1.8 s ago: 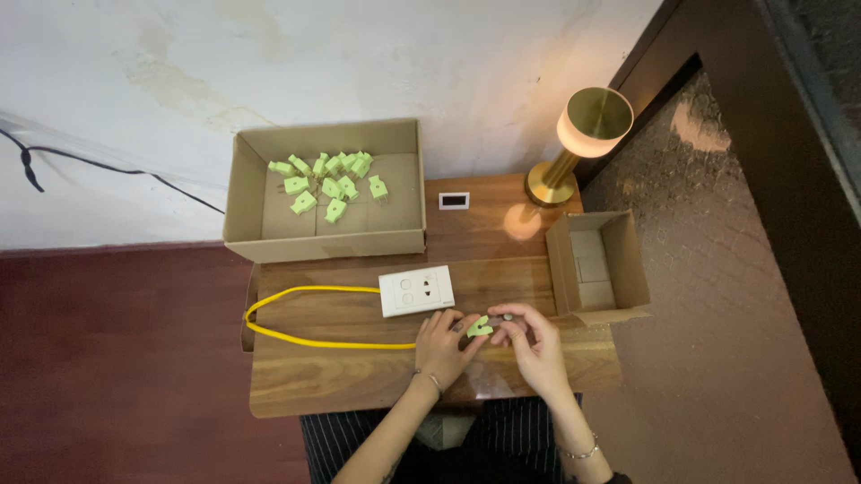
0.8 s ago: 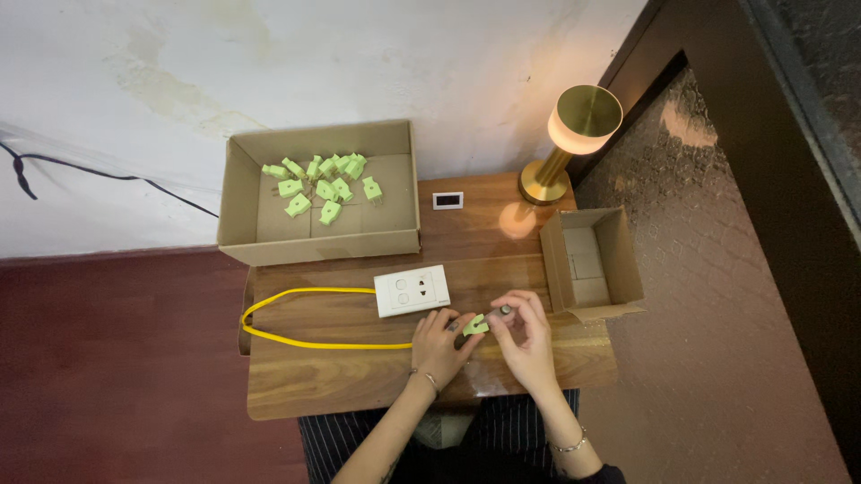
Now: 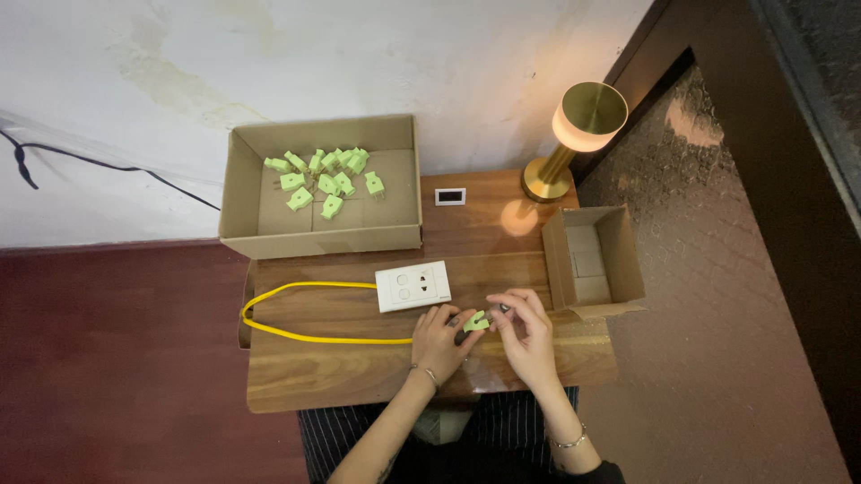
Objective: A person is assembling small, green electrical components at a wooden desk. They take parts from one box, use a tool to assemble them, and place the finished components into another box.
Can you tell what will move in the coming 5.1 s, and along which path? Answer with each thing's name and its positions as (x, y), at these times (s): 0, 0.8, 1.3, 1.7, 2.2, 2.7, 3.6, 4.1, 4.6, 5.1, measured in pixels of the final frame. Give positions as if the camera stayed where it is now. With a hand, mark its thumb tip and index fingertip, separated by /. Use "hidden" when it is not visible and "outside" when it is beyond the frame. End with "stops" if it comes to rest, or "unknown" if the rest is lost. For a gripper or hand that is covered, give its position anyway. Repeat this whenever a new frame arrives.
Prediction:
clear-handled tester screwdriver: (498, 312) (500, 314) (504, 318) (509, 319) (522, 306) (533, 304) (523, 291) stops
left hand: (480, 332)/(474, 315) (481, 333)/(474, 315) (481, 333)/(474, 315) (481, 334)/(474, 314) (483, 332)/(473, 313) (483, 333)/(474, 314) (475, 343)/(472, 324) (450, 343)/(453, 331) (444, 338)/(452, 336) (444, 342)/(452, 338)
right hand: (497, 310)/(489, 298) (510, 310)/(498, 305) (500, 316)/(502, 311) (500, 317)/(504, 314) (520, 325)/(521, 324) (527, 323)/(532, 324) (480, 342)/(478, 323) (480, 342)/(478, 324) (514, 330)/(506, 312) (481, 347)/(476, 320)

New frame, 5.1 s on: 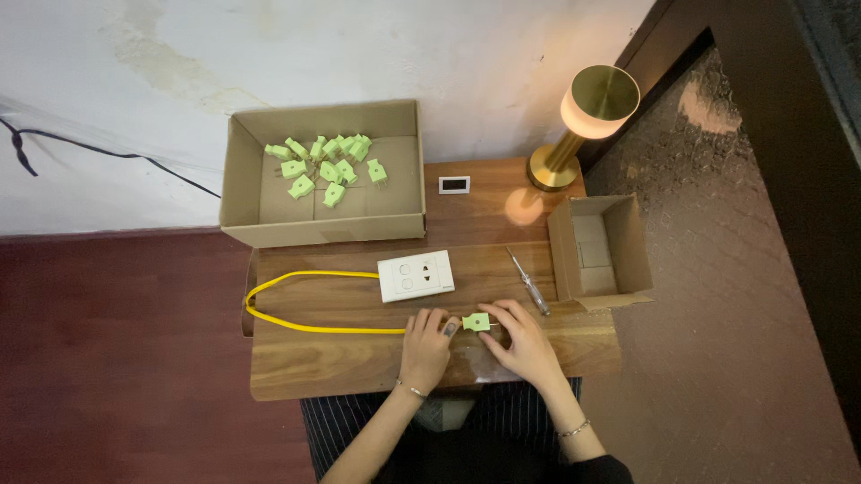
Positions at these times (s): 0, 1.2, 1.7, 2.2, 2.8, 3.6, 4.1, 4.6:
green plug cover: (476, 321) (491, 295) (485, 297) (485, 301) (479, 288) stops
right hand: (484, 337)/(479, 310) (498, 308)/(498, 286) (497, 306)/(487, 292) (497, 310)/(486, 301) (492, 301)/(483, 294) (501, 318)/(495, 316) stops

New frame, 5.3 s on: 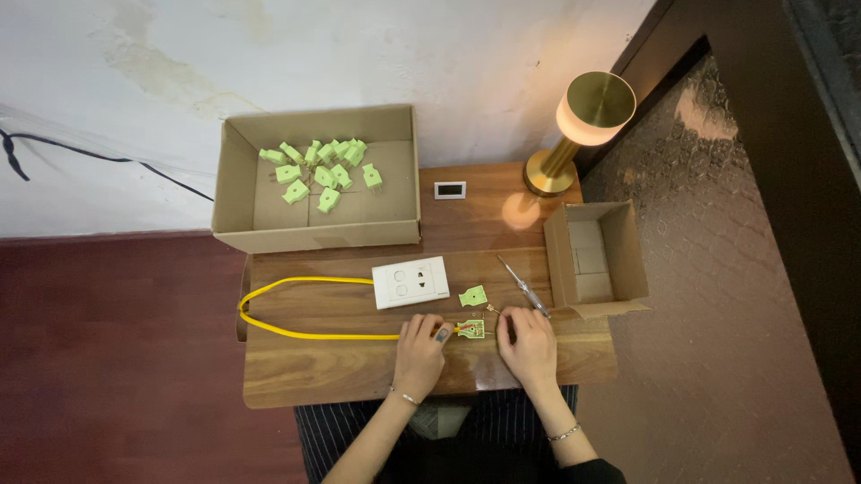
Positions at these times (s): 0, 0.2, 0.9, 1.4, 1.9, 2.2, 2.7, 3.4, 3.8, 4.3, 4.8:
brass plug prong: (487, 332) (487, 332) (485, 332) (488, 314) (486, 314) hidden hidden hidden hidden hidden hidden
left hand: (440, 334)/(449, 333) (437, 339)/(448, 331) (437, 341)/(449, 330) (443, 334)/(449, 333) (442, 335)/(450, 333) (440, 335)/(450, 333) (441, 325)/(444, 324) (430, 316)/(421, 323) (421, 312)/(415, 325) (437, 309)/(418, 264) (436, 306)/(419, 257)
right hand: (503, 320)/(503, 319) (503, 321)/(500, 317) (490, 336)/(493, 334) (500, 324)/(499, 320) (492, 330)/(490, 320) (481, 338)/(481, 321) stops

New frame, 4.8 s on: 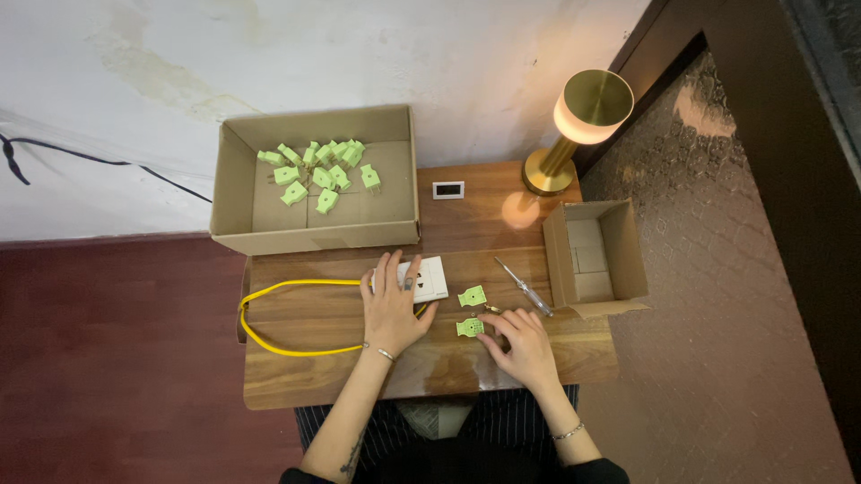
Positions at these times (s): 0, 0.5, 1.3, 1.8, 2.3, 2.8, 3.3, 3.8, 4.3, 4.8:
brass plug prong: hidden hidden (488, 314) (488, 315) (489, 317) (485, 328) (484, 332) (482, 332) (488, 335) (488, 336)
left hand: (435, 306)/(418, 258) (429, 309)/(420, 262) (457, 333)/(462, 311) (475, 340)/(468, 317) (469, 338)/(469, 321) stops
right hand: (478, 338)/(479, 322) (479, 338)/(479, 322) (495, 323)/(492, 315) (493, 323)/(494, 317) (495, 323)/(494, 321) (490, 331)/(489, 330) (487, 339)/(487, 335) (486, 339)/(484, 331) (498, 322)/(494, 315) (499, 318)/(497, 314)

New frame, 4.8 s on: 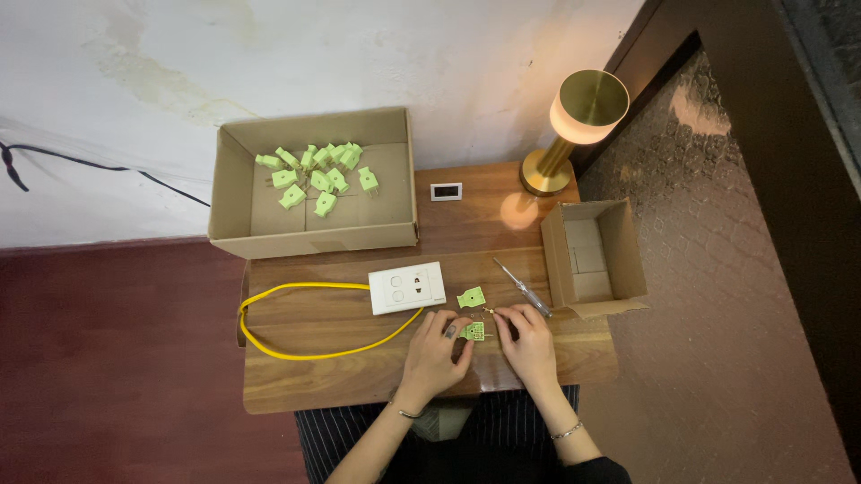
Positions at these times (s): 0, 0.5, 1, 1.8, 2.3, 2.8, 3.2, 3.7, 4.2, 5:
right hand: (497, 317)/(495, 314) (501, 317)/(498, 317) (490, 325)/(490, 325) (490, 326)/(489, 326) (484, 334)/(483, 329) (482, 337)/(481, 329) (490, 326)/(485, 319) (485, 301)/(476, 286) (482, 298)/(478, 287) (479, 303)/(484, 289)

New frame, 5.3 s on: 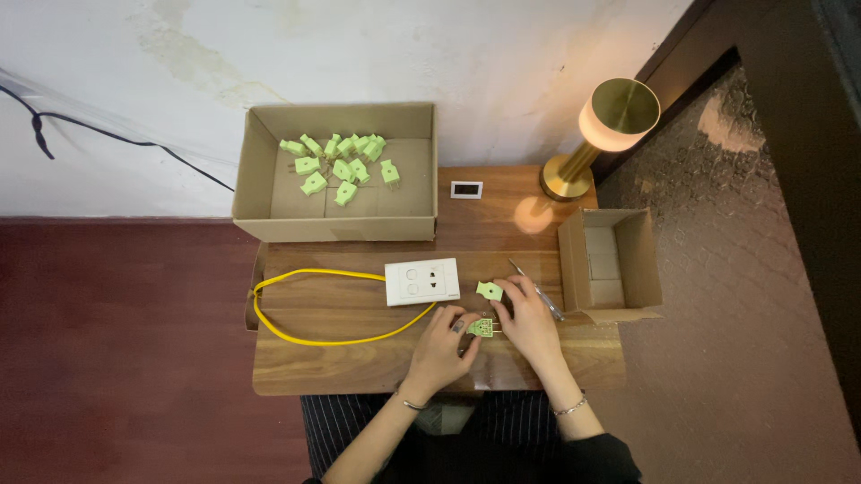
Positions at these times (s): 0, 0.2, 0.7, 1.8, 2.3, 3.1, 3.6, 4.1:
green plug cover: (490, 290) (497, 301) (492, 319) (483, 326) stops
right hand: (492, 304)/(494, 283) (499, 317)/(500, 294) (495, 331)/(493, 310) (489, 340)/(485, 318) (487, 339)/(483, 318) (486, 343)/(483, 317) (488, 344)/(487, 320) (489, 341)/(490, 324)

